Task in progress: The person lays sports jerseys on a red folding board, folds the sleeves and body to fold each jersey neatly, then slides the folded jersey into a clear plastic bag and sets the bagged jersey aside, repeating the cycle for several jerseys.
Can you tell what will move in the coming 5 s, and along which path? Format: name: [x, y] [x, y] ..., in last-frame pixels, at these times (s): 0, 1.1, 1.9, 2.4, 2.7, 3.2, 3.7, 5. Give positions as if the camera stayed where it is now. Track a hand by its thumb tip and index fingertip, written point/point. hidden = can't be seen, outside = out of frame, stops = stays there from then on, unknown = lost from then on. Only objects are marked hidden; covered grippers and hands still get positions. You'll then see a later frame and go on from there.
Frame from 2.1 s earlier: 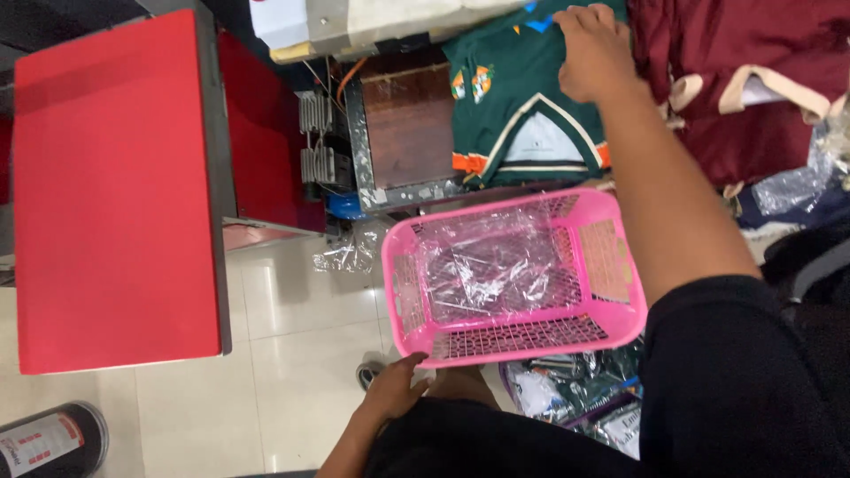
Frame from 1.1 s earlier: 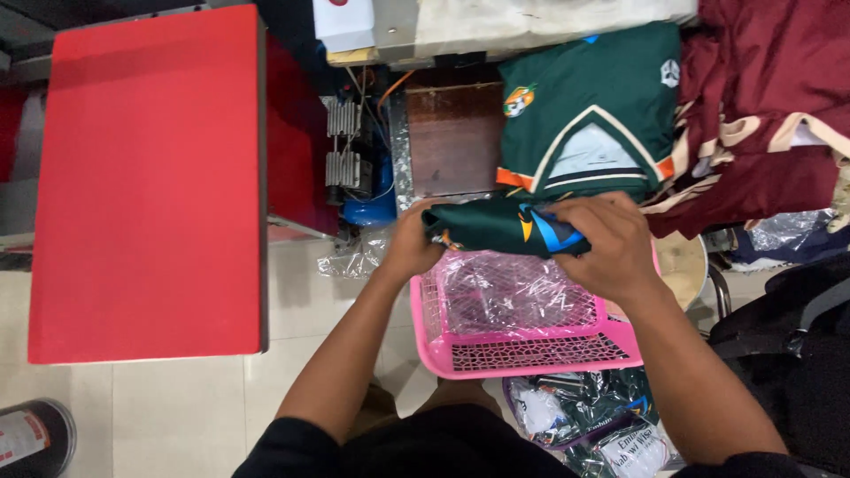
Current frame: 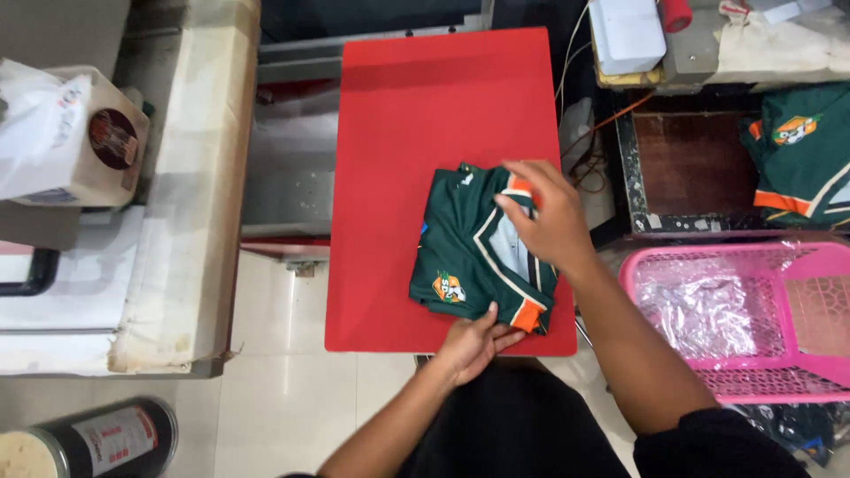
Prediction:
green and orange jersey set: [483, 248] [452, 235] [452, 261] [448, 264] [482, 265] [435, 262] [453, 230] [452, 257]
left hand: [491, 299]/[508, 299] [328, 233]/[363, 204] [363, 247]/[353, 219] [352, 248]/[340, 218] [344, 250]/[332, 217] [380, 271]/[375, 250] [371, 137]/[350, 108] [363, 439]/[360, 405]
right hand: [504, 201]/[514, 165] [450, 223]/[445, 215] [536, 264]/[541, 240] [489, 281]/[507, 269] [649, 277]/[660, 267] [573, 258]/[572, 239] [566, 153]/[579, 121] [606, 388]/[597, 362]

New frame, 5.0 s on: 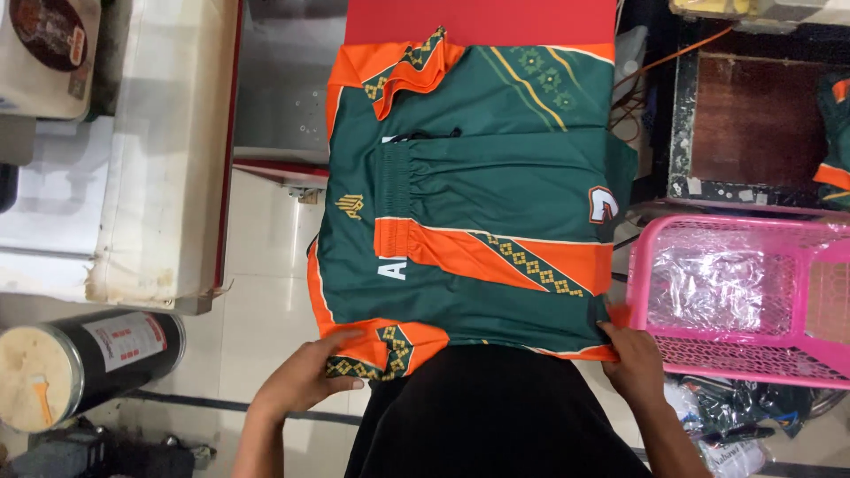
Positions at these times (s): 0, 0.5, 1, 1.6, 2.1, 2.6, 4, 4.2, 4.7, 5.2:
green and orange jersey set: [467, 202] [467, 195] [468, 162] [466, 163] [469, 158] [471, 154] [469, 167] [469, 167] [466, 176] [460, 220]
left hand: [358, 378]/[358, 345] [297, 332]/[324, 311] [347, 197]/[321, 175] [317, 227]/[306, 218] [333, 179]/[371, 179] [362, 193]/[359, 175] [381, 181]/[372, 157] [389, 124]/[371, 89] [286, 62]/[296, 53] [306, 189]/[311, 197]
right hand: [607, 351]/[603, 326] [654, 313]/[648, 301] [624, 225]/[624, 216] [631, 181]/[635, 169] [423, 132]/[434, 120] [452, 212]/[439, 203] [575, 151]/[569, 142] [633, 105]/[627, 71] [653, 115]/[669, 113] [605, 249]/[618, 227]

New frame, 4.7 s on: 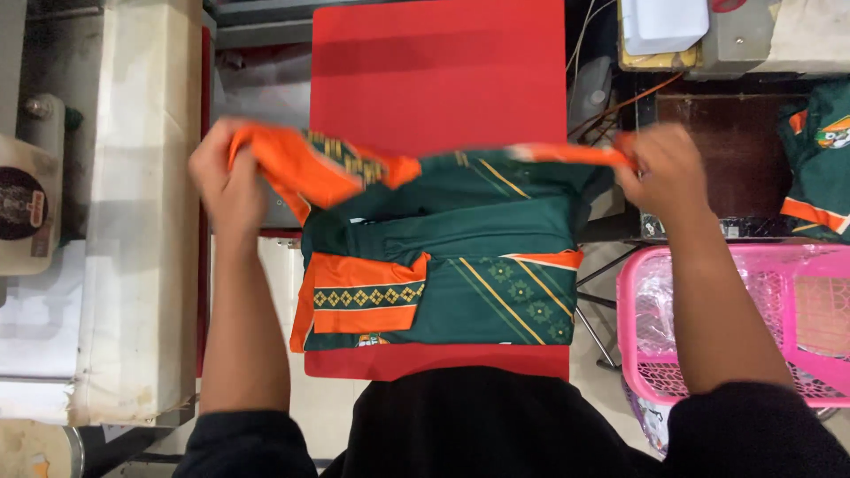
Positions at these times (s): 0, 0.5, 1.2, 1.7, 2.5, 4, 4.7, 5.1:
green and orange jersey set: [438, 239] [440, 274] [444, 268] [440, 271] [441, 270] [440, 266] [438, 274] [431, 272]
left hand: [252, 153]/[261, 143] [285, 261]/[291, 266] [304, 193]/[293, 196] [376, 320]/[357, 306] [351, 362]/[343, 341] [338, 292]/[335, 263] [490, 322]/[487, 275] [485, 340]/[487, 292]
right hand: [614, 162]/[628, 161] [585, 288]/[594, 268] [607, 264]/[603, 248] [527, 280]/[535, 246] [493, 292]/[492, 273] [412, 267]/[421, 269] [555, 297]/[565, 269] [553, 240]/[533, 243]

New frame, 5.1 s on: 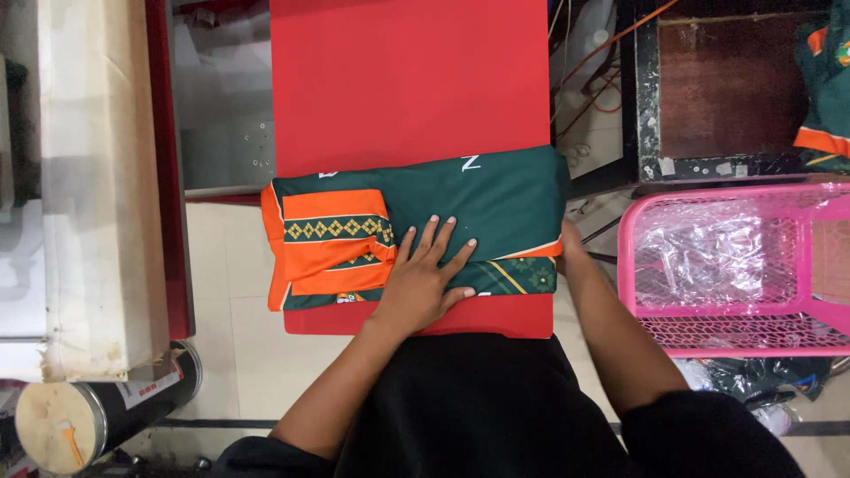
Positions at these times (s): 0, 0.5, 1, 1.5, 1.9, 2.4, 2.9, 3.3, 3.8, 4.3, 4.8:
green and orange jersey set: [418, 228] [441, 229] [441, 226] [424, 224] [418, 223] [428, 204] [342, 223] [351, 223] [419, 179] [446, 188] [436, 188]
left hand: [473, 294]/[474, 244] [470, 288]/[462, 232] [407, 207]/[463, 190] [464, 233]/[449, 177] [525, 289]/[520, 225] [469, 243]/[483, 214] [305, 272]/[329, 243] [317, 272]/[307, 267] [359, 228]/[330, 224] [390, 261]/[396, 246] [382, 174]/[385, 167]
right hand: [548, 189]/[529, 195] [627, 212]/[604, 187] [586, 221]/[590, 192] [542, 215]/[544, 167] [548, 181]/[529, 149] [606, 209]/[585, 148] [310, 255]/[288, 214] [328, 192]/[319, 145] [479, 186]/[469, 135] [545, 247]/[525, 217] [452, 180]/[469, 122]

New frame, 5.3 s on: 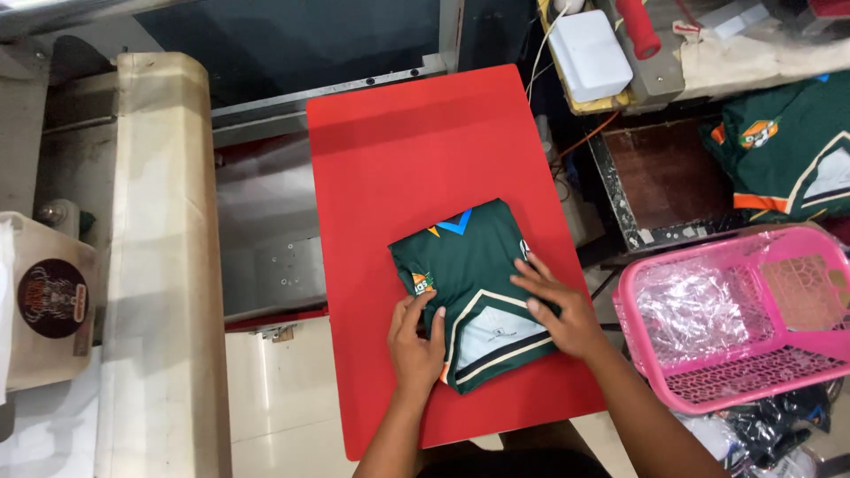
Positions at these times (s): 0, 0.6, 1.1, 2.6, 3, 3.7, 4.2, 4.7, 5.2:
green and orange jersey set: [475, 292] [460, 279] stops
clear plastic bag: hidden hidden hidden [694, 297] [805, 310] [719, 417] [439, 265] [443, 351] [577, 238]
left hand: [441, 309]/[431, 291] [370, 331]/[360, 318] [451, 401]/[423, 381] [452, 409]/[423, 391] [485, 386]/[458, 375] [574, 296]/[619, 269] [388, 294]/[393, 296] [395, 290]/[396, 287] [534, 336]/[512, 322]
right hand: [528, 307]/[515, 281] [651, 302]/[670, 268] [664, 370]/[659, 332] [673, 325]/[662, 316] [751, 371]/[723, 357] outside [474, 114]/[469, 90] [483, 282]/[480, 269] [552, 315]/[543, 295]

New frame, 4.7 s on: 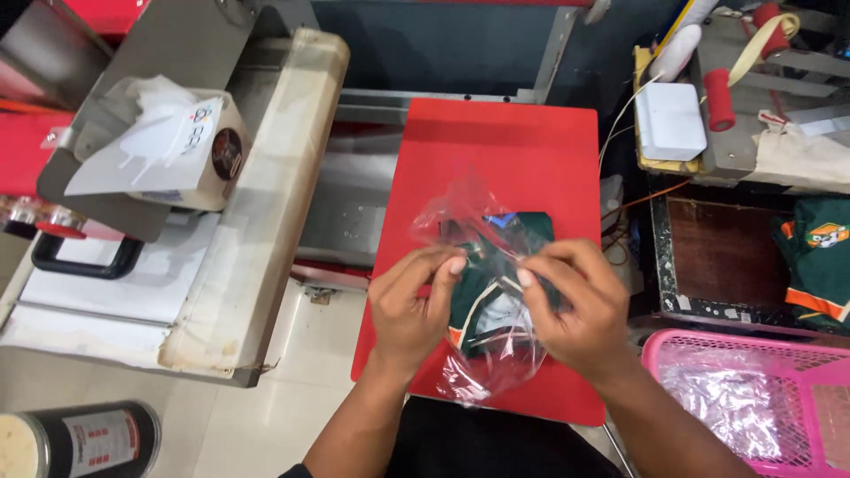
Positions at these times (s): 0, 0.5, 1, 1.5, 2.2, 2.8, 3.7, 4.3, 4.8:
green and orange jersey set: [498, 279] [498, 279] [498, 279] [498, 279] [498, 283] [537, 347] [528, 322] [568, 423] [562, 313]
clear plastic bag: [485, 285] [608, 234] [573, 278] [513, 220] [505, 228] [505, 228] [507, 215] stops
left hand: [455, 255]/[456, 254] [555, 308]/[541, 291] [613, 431]/[607, 418] [514, 316]/[520, 277] [479, 323]/[454, 307] [505, 397]/[483, 347] [480, 315]/[486, 301] [471, 296]/[486, 278] [477, 310]/[499, 284]
right hand: [526, 271]/[526, 258] [577, 333]/[574, 314] [530, 355]/[525, 342] [530, 286]/[529, 283] [531, 319]/[559, 303] [582, 390]/[601, 352] [547, 398]/[533, 350] outside/[612, 433] [596, 357]/[585, 322]

